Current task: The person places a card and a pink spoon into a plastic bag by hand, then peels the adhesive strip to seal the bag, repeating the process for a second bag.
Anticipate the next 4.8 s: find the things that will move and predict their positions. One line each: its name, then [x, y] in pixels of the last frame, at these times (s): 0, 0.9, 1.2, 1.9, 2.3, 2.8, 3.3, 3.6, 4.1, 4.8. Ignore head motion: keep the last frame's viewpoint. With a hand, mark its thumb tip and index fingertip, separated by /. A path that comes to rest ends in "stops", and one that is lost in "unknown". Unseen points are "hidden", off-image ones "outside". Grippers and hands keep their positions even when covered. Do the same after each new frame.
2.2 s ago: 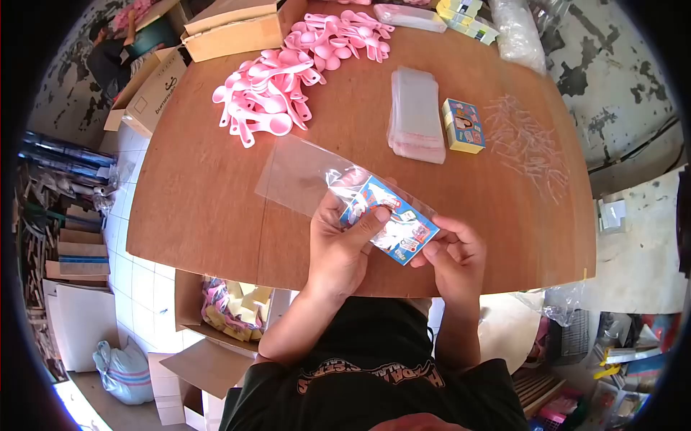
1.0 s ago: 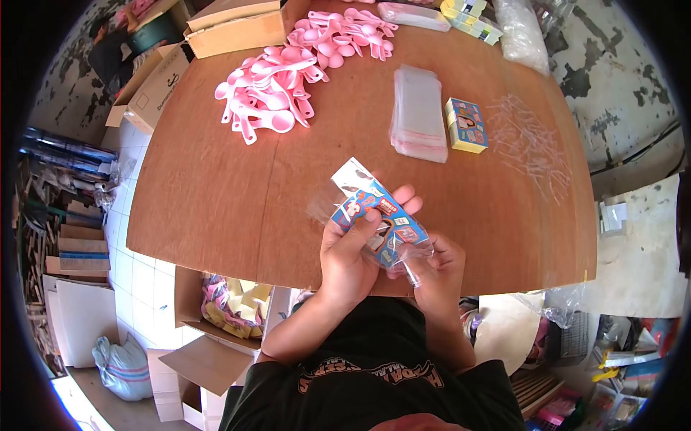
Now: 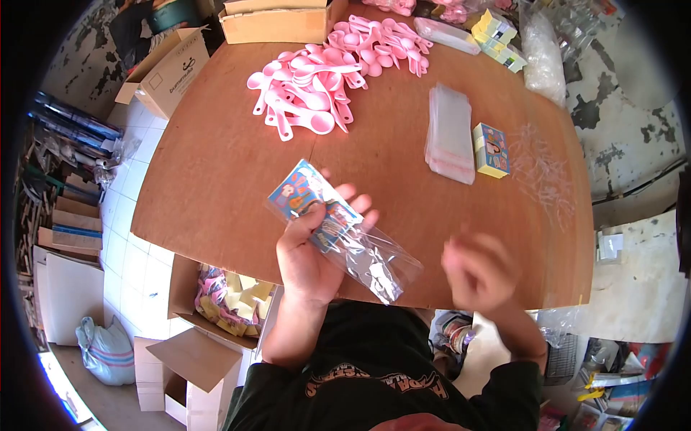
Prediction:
clear plastic bag: [345, 232] [341, 228] [355, 233] [321, 216] [361, 223] [393, 228] [389, 223] [381, 222] [502, 208] [449, 238]
blue printed card with yellow back: [315, 207] [318, 205] [331, 208] [286, 205] [337, 206] [367, 210] [356, 206] [346, 205] [486, 212] [431, 285]
pink plastic spoon: hidden [449, 58] [452, 127] [426, 230] [420, 251] [420, 248] [421, 238] [408, 238] [492, 207] [434, 261]
left hand: [318, 209]/[326, 174] [325, 209]/[334, 177] [338, 214]/[347, 180] [278, 194]/[281, 168] [339, 202]/[341, 170] [408, 227]/[379, 176] [389, 213]/[362, 177] [379, 210]/[352, 175] [370, 201]/[383, 180] [432, 234]/[445, 213]
right hand: [445, 254]/[448, 247] [466, 42]/[458, 37] [460, 88]/[456, 84] [438, 245]/[431, 248] [446, 270]/[425, 218] [445, 271]/[427, 201] [459, 266]/[429, 209] [452, 263]/[427, 213] [560, 189]/[565, 171] [465, 217]/[470, 217]

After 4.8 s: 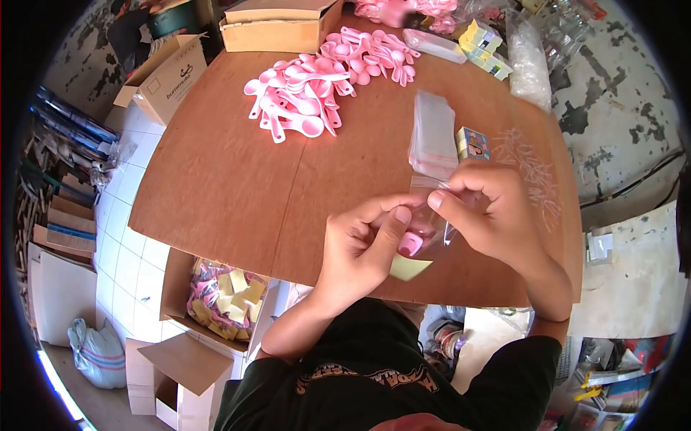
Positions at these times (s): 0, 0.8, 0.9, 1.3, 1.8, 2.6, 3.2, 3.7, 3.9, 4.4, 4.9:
clear plastic bag: [423, 221] [440, 243] [442, 247] [434, 223] [426, 205] [409, 204] [412, 238] [409, 239] [398, 253] hidden hidden
blue printed card with yellow back: [408, 265] [433, 271] [435, 274] [426, 256] [418, 233] [409, 238] [407, 250] [406, 253] [393, 265] hidden hidden
pink plastic spoon: [410, 242] [439, 259] [440, 262] [422, 237] [413, 215] [407, 206] [406, 208] [406, 210] [394, 229] hidden hidden
left hand: [407, 217]/[419, 200] [426, 241]/[434, 208] [428, 243]/[440, 211] [402, 223]/[393, 177] [391, 206]/[399, 193] [408, 208]/[409, 192] [385, 204]/[396, 195] [388, 213]/[395, 205] [392, 262]/[382, 229] [262, 329]/[262, 318] [394, 249]/[397, 209]
right hand: [436, 201]/[442, 201] [453, 215]/[458, 208] [464, 214]/[467, 208] [528, 128]/[521, 132] [512, 142]/[505, 134] [431, 207]/[422, 197] [444, 213]/[436, 208] [440, 223]/[435, 217] [425, 246]/[429, 218] [434, 181]/[440, 153] [437, 200]/[438, 168]

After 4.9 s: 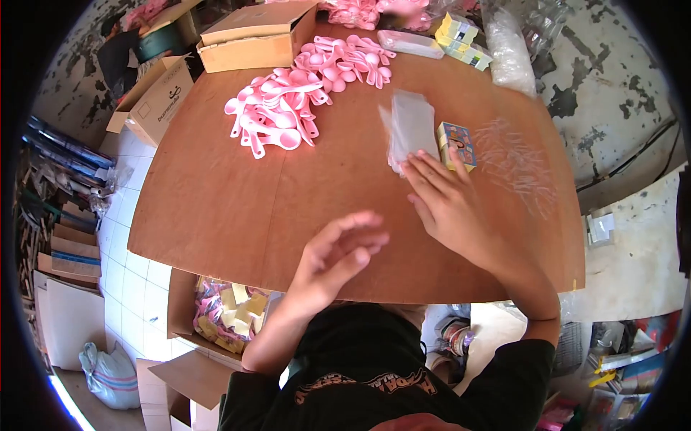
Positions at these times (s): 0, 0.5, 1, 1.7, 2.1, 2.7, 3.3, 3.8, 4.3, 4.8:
clear plastic bag: [402, 135] [335, 210] [331, 194] [312, 193] [330, 202] [341, 207] [357, 205] [358, 205] [348, 217] [346, 222]
blue printed card with yellow back: [459, 141] [456, 138] [454, 141] [386, 223] [367, 216] [357, 215] [368, 212] [359, 209] [363, 229] [342, 224]
left hand: [366, 252]/[369, 212] [325, 205]/[327, 186] [344, 201]/[330, 175] [342, 202]/[315, 176] [361, 211]/[344, 181] [375, 219]/[382, 204] [330, 193]/[335, 174] [359, 204]/[366, 184] [333, 208]/[332, 178] [341, 213]/[341, 187]
right hand: [414, 198]/[411, 167] [446, 170]/[453, 151] [472, 149]/[472, 141] [411, 224]/[405, 217] [402, 214]/[392, 204] [391, 213]/[391, 194] [397, 230]/[385, 219] [392, 229]/[385, 219] [391, 237]/[382, 235] [373, 237]/[369, 234]

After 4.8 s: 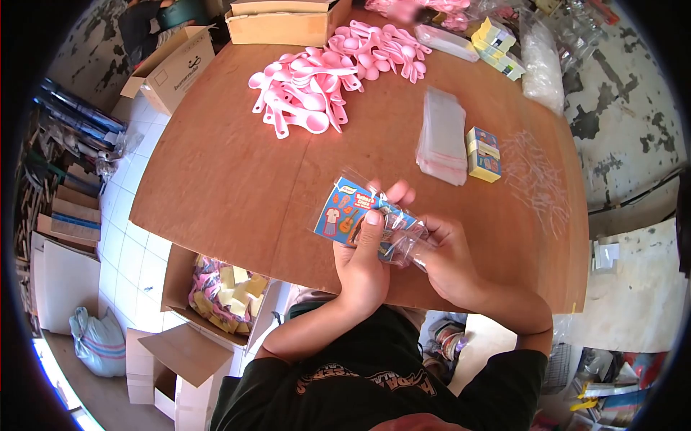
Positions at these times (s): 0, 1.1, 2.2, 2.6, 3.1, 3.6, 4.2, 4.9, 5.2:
clear plastic bag: [375, 221] [274, 221] [334, 201] [330, 202] [324, 203] [325, 208] [322, 212] [351, 219] [383, 220]
blue printed card with yellow back: [365, 220] [237, 209] [301, 185] [295, 191] [301, 193] [286, 192] [285, 197] [315, 198] [362, 202]
pink plastic spoon: hidden hidden [419, 236] [411, 253] [405, 241] [410, 232] [402, 223] [392, 243] [400, 225]
left hand: [375, 213]/[375, 183] [228, 205]/[239, 181] [284, 168]/[302, 156] [277, 172]/[299, 160] [288, 175]/[309, 165] [273, 177]/[296, 158] [275, 173]/[295, 168] [295, 172]/[321, 169] [346, 179]/[374, 176]
right hand: [399, 240]/[395, 236] [362, 99]/[368, 89] [463, 259]/[467, 260] [456, 277]/[463, 276] [449, 271]/[454, 271] [442, 254]/[439, 247] [423, 259]/[407, 254] [439, 289]/[445, 287] [432, 280]/[435, 284]

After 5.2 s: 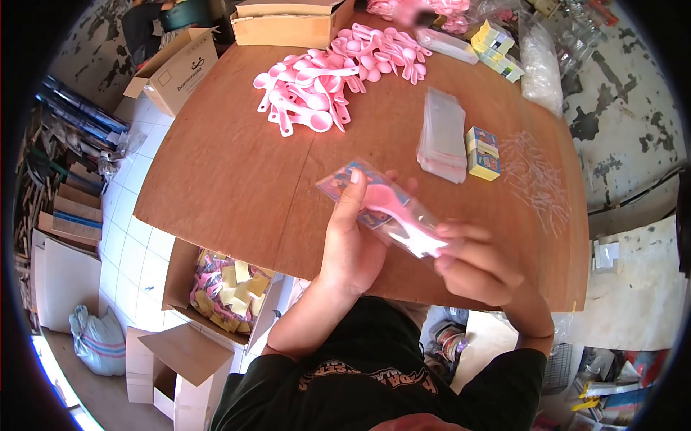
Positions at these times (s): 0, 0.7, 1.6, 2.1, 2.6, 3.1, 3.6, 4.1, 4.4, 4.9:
clear plastic bag: [385, 210] [440, 227] [451, 225] [443, 222] [441, 209] [437, 197] [431, 215] [431, 237] [424, 239] [356, 306]
blue printed card with yellow back: [365, 194] [420, 254] [425, 256] [428, 257] [420, 242] [426, 226] [427, 243] [422, 257] [417, 256] [353, 314]
pink plastic spoon: [402, 215] hidden hidden [422, 236] [417, 221] [426, 210] [420, 207] [418, 208] [414, 210] [349, 296]
left hand: [349, 172]/[377, 170] [426, 202]/[430, 179] [436, 229]/[451, 207] [418, 213]/[419, 182] [412, 202]/[412, 172] [414, 197]/[415, 167] [416, 199]/[419, 184] [394, 203]/[412, 197] [385, 203]/[404, 200] [335, 307]/[345, 294]
right hand: [433, 269]/[435, 271] [469, 198]/[462, 185] [477, 212]/[484, 202] [542, 136]/[535, 138] [514, 153]/[509, 145] [451, 224]/[446, 192] [454, 202]/[446, 189] [459, 213]/[453, 210] [463, 213]/[450, 215] [436, 233]/[438, 215]

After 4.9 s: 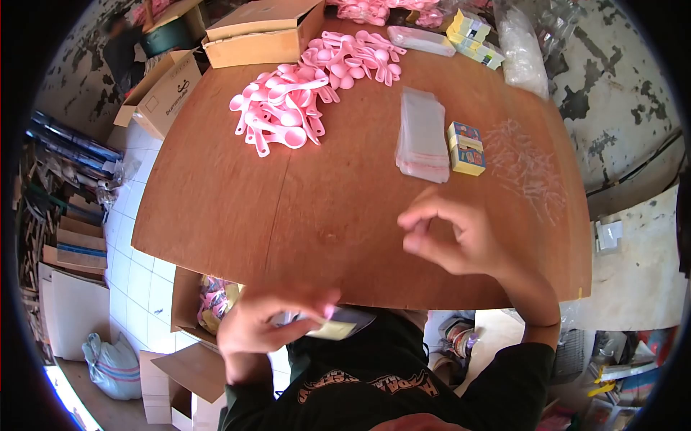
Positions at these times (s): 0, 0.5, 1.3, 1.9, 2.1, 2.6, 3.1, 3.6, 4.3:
clear plastic bag: hidden [418, 132] [344, 212] [334, 203] [330, 200] [336, 203] [338, 206] [345, 201] [374, 214]
blue printed card with yellow back: [468, 145] [468, 145] [468, 145] [469, 151] [469, 168] [419, 183] [406, 198] [399, 213] [400, 220]
left hand: [316, 322]/[321, 310] [265, 320]/[262, 302] [337, 213]/[337, 199] [329, 206]/[327, 188] [340, 207]/[324, 182] [351, 208]/[328, 184] [359, 209]/[336, 184] [360, 212]/[340, 185] [404, 226]/[383, 200]
right hand: [409, 242]/[409, 224] [419, 177]/[430, 145] [467, 160]/[487, 135] [479, 174]/[476, 162] [494, 183]/[497, 172] [456, 208]/[444, 187] [437, 221]/[429, 205] [428, 233]/[421, 221] [433, 229]/[429, 206]

